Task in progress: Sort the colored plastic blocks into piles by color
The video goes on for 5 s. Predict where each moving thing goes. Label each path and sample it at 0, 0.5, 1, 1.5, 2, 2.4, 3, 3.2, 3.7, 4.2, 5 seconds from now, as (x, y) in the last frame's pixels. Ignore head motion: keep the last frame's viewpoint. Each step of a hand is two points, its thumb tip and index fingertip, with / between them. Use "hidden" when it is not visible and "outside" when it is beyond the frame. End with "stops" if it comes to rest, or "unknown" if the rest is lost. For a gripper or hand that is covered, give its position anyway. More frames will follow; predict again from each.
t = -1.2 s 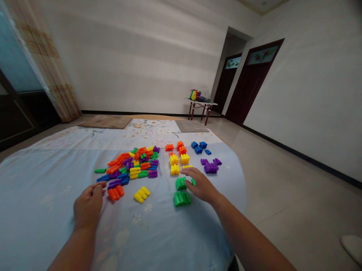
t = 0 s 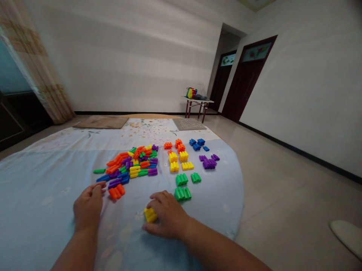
yellow three-peg block: (150, 215) (166, 223) (170, 220) (170, 215) (191, 171) (195, 165) (201, 171) (198, 166) (191, 162) (191, 160) (183, 153)
left hand: (100, 187)/(105, 184) (105, 187)/(108, 183) (149, 195)/(149, 193) (159, 201)/(160, 202) (157, 200)/(159, 202) (160, 195)/(161, 201) (160, 195)/(160, 198) (160, 194)/(160, 198) (158, 195)/(160, 198) (157, 193)/(159, 197) (156, 193)/(158, 196)
right hand: (145, 230)/(146, 210) (171, 234)/(160, 218) (175, 232)/(168, 212) (174, 227)/(168, 209) (194, 178)/(192, 167) (198, 171)/(197, 162) (203, 175)/(202, 166) (200, 172)/(198, 162) (195, 167)/(188, 159) (195, 164)/(189, 158) (188, 155)/(181, 148)

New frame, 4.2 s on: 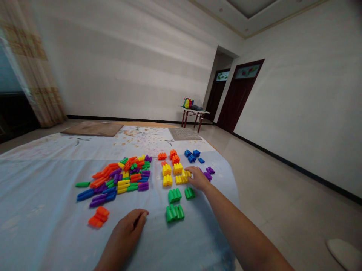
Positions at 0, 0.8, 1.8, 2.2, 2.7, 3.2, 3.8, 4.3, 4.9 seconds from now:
yellow three-peg block: (186, 174) (178, 165) stops
orange three-peg block: (99, 218) (99, 218) (99, 218) (99, 218) (99, 218) (99, 218) (99, 218) (99, 218) (117, 214)
left hand: (147, 213)/(148, 217) (145, 212)/(147, 217) (154, 215)/(155, 216) (166, 200)/(166, 192) (164, 199)/(162, 197) (166, 206)/(168, 207) (163, 208)/(163, 204) (164, 208)/(165, 204) (117, 199)/(118, 191)
right hand: (190, 178)/(184, 171) (183, 168)/(176, 160) (187, 199)/(183, 195) (184, 200)/(177, 189) (189, 202)/(182, 191) (187, 208)/(177, 199) (200, 193)/(195, 187) (194, 192)/(189, 190) (185, 201)/(177, 198)

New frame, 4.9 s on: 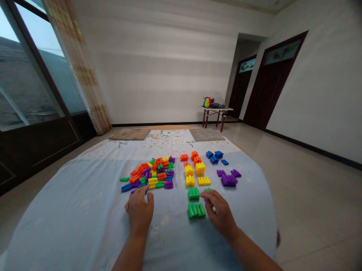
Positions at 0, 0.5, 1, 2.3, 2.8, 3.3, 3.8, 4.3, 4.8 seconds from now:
orange three-peg block: (149, 205) (159, 205) (160, 200) (174, 167) (195, 148) (194, 153) stops
left hand: (149, 193)/(149, 186) (155, 191)/(153, 188) (146, 193)/(148, 187) (128, 195)/(128, 194) unknown
right hand: (207, 201)/(199, 198) (172, 214)/(165, 205) (160, 205)/(158, 200) (176, 173)/(170, 164) (199, 149)/(193, 147) (197, 153)/(191, 148) (154, 164)/(157, 158) (146, 181)/(152, 171) (143, 210)/(146, 189)

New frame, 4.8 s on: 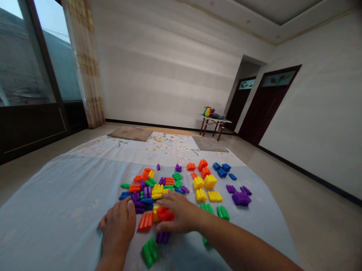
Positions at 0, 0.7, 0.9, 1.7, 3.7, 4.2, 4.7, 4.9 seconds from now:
orange three-peg block: hidden (169, 182) (169, 184) (174, 178) (210, 170) (208, 172) (197, 160) (191, 163)
right hand: (157, 229)/(156, 201) (167, 178)/(171, 174) (167, 185)/(169, 183) (176, 176)/(170, 174) (212, 175)/(212, 167) (209, 177)/(208, 168) (198, 164)/(194, 158) (194, 164)/(191, 162)

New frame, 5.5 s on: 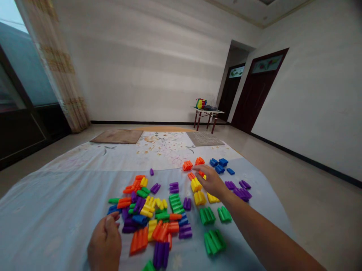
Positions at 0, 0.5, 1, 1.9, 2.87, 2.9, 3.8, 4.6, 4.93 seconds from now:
green three-peg block: (175, 199) (175, 199) (175, 199) (175, 199) (171, 199) (171, 199) (229, 206) (229, 238) (215, 211)
left hand: (111, 219)/(117, 217) (122, 216)/(123, 210) (179, 201)/(178, 193) (147, 195)/(144, 193) (114, 217)/(115, 211) stops
right hand: (196, 175)/(190, 171) (217, 208)/(210, 205) (218, 205)/(212, 201) (216, 205)/(210, 201) (178, 200)/(169, 197) (178, 200)/(170, 197) (236, 215)/(223, 198) (240, 249)/(221, 232) (223, 220)/(210, 205)

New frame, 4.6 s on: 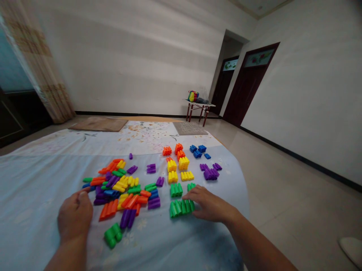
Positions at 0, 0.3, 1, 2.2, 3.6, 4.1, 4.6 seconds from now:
green three-peg block: (188, 205) (180, 186) (175, 187) stops
orange three-peg block: (130, 201) (130, 201) (130, 201) (135, 198) (174, 149) (180, 151) (179, 152)
right hand: (196, 213)/(182, 201) (187, 193)/(176, 181) (170, 192)/(163, 182) (139, 196)/(132, 194) (173, 155)/(172, 148) (182, 154)/(180, 149) (179, 151)/(177, 146)

